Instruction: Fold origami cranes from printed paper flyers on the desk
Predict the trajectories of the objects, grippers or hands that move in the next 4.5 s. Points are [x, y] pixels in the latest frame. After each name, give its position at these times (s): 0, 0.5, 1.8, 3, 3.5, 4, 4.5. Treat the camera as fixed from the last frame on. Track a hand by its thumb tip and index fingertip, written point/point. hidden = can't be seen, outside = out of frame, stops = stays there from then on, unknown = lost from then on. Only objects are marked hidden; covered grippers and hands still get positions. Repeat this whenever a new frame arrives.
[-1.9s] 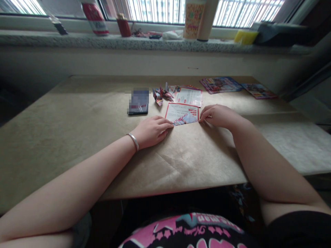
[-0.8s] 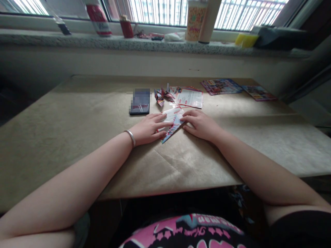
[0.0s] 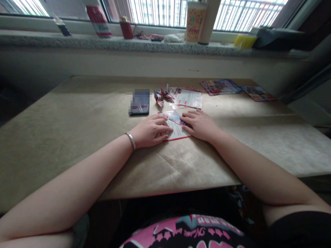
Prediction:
partly folded printed flyer: [176, 127] [177, 127] [175, 128] [169, 124] stops
left hand: [169, 135]/[173, 132] [169, 146]/[177, 130] [170, 130]/[167, 131] [162, 123]/[162, 123] [163, 124]/[161, 127] [162, 124]/[159, 126] [165, 125]/[165, 125]
right hand: [181, 127]/[179, 119] [184, 124]/[178, 117] [182, 126]/[174, 123] [179, 132]/[174, 130] [181, 128]/[175, 125] [181, 129]/[173, 126] [180, 128]/[174, 128]

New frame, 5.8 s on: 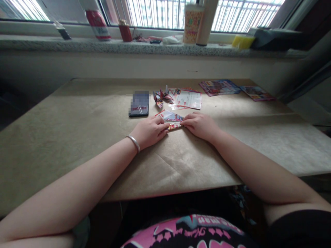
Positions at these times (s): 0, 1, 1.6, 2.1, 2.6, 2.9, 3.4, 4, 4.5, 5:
right hand: [185, 125]/[180, 125] [184, 123]/[179, 121] [184, 124]/[177, 123] [188, 122]/[188, 124] [192, 123]/[193, 126] [199, 122]/[198, 124] [184, 126]/[179, 127] [185, 124]/[179, 125] [184, 124]/[178, 125] [181, 126]/[177, 127]

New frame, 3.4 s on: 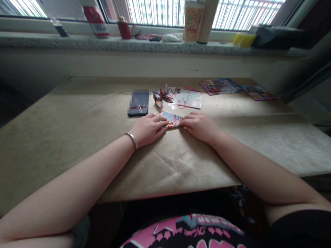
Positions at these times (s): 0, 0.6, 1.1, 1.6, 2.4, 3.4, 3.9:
partly folded printed flyer: [173, 121] [171, 120] [170, 121] [169, 122] [168, 120] stops
left hand: [166, 129]/[170, 125] [164, 129]/[167, 126] [163, 130]/[165, 128] [167, 131]/[172, 129] [170, 130]/[176, 126] [175, 138]/[179, 126] [177, 137]/[182, 125]
right hand: [184, 125]/[178, 126] [184, 124]/[178, 125] [183, 124]/[178, 125] [181, 126]/[176, 126] [182, 125]/[179, 126] [189, 122]/[185, 123] [188, 122]/[185, 124]

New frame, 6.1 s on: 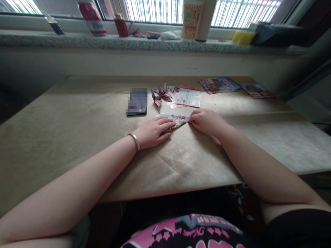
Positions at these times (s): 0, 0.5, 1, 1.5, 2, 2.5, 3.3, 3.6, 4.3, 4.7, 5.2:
partly folded printed flyer: [175, 121] [175, 121] [171, 117] [169, 117] [169, 117] [171, 113] [171, 114] stops
left hand: [172, 134]/[178, 125] [171, 133]/[177, 126] [169, 128]/[175, 124] [173, 132]/[178, 127] [171, 135]/[176, 127] [170, 134]/[177, 123] [165, 131]/[170, 126] [161, 128]/[165, 126] [155, 127]/[155, 128] [165, 131]/[173, 126] [171, 127]/[172, 125]
right hand: [192, 121]/[188, 124] [187, 125]/[185, 125] [183, 127]/[177, 125] [183, 129]/[177, 127] [183, 129]/[177, 127] [181, 127]/[180, 126] [181, 127]/[178, 126] [182, 127]/[178, 126] [182, 126]/[179, 126] [185, 124]/[178, 126] [178, 125]/[176, 126]

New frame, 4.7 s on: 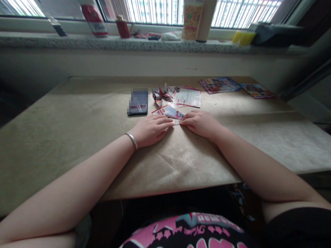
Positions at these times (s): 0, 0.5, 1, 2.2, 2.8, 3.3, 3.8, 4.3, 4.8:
partly folded printed flyer: [170, 114] [169, 114] [171, 118] [174, 120] [174, 119] [174, 119] [174, 119] [175, 119] [172, 118]
left hand: [166, 131]/[174, 126] [171, 127]/[173, 124] [170, 124]/[167, 125] [168, 121]/[165, 122] [167, 120]/[164, 121] [166, 120]/[163, 121] [167, 121]/[164, 122] [168, 123]/[164, 124] [165, 121]/[162, 123]
right hand: [185, 124]/[179, 126] [179, 124]/[176, 125] [177, 125]/[175, 125] [186, 123]/[185, 123] [191, 122]/[190, 122] [196, 120]/[195, 120] [199, 119]/[198, 119] [200, 118]/[199, 118] [198, 114]/[196, 113]

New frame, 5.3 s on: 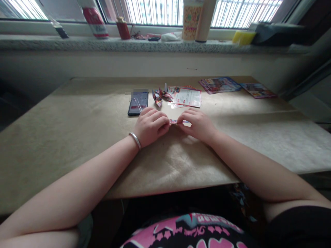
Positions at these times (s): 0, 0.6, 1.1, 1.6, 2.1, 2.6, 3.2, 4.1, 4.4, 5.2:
left hand: [169, 124]/[166, 125] [173, 127]/[171, 128] [171, 125]/[168, 128] [170, 125]/[166, 127] [168, 124]/[165, 126] [166, 122]/[164, 123] [167, 127]/[169, 122] stops
right hand: [180, 124]/[179, 125] [177, 128]/[176, 129] [184, 126]/[182, 128] [188, 124]/[186, 126] [192, 123]/[190, 124] [192, 125]/[190, 126] [190, 123]/[188, 124] [188, 122]/[187, 123] [188, 122]/[187, 123] [185, 122]/[185, 119]

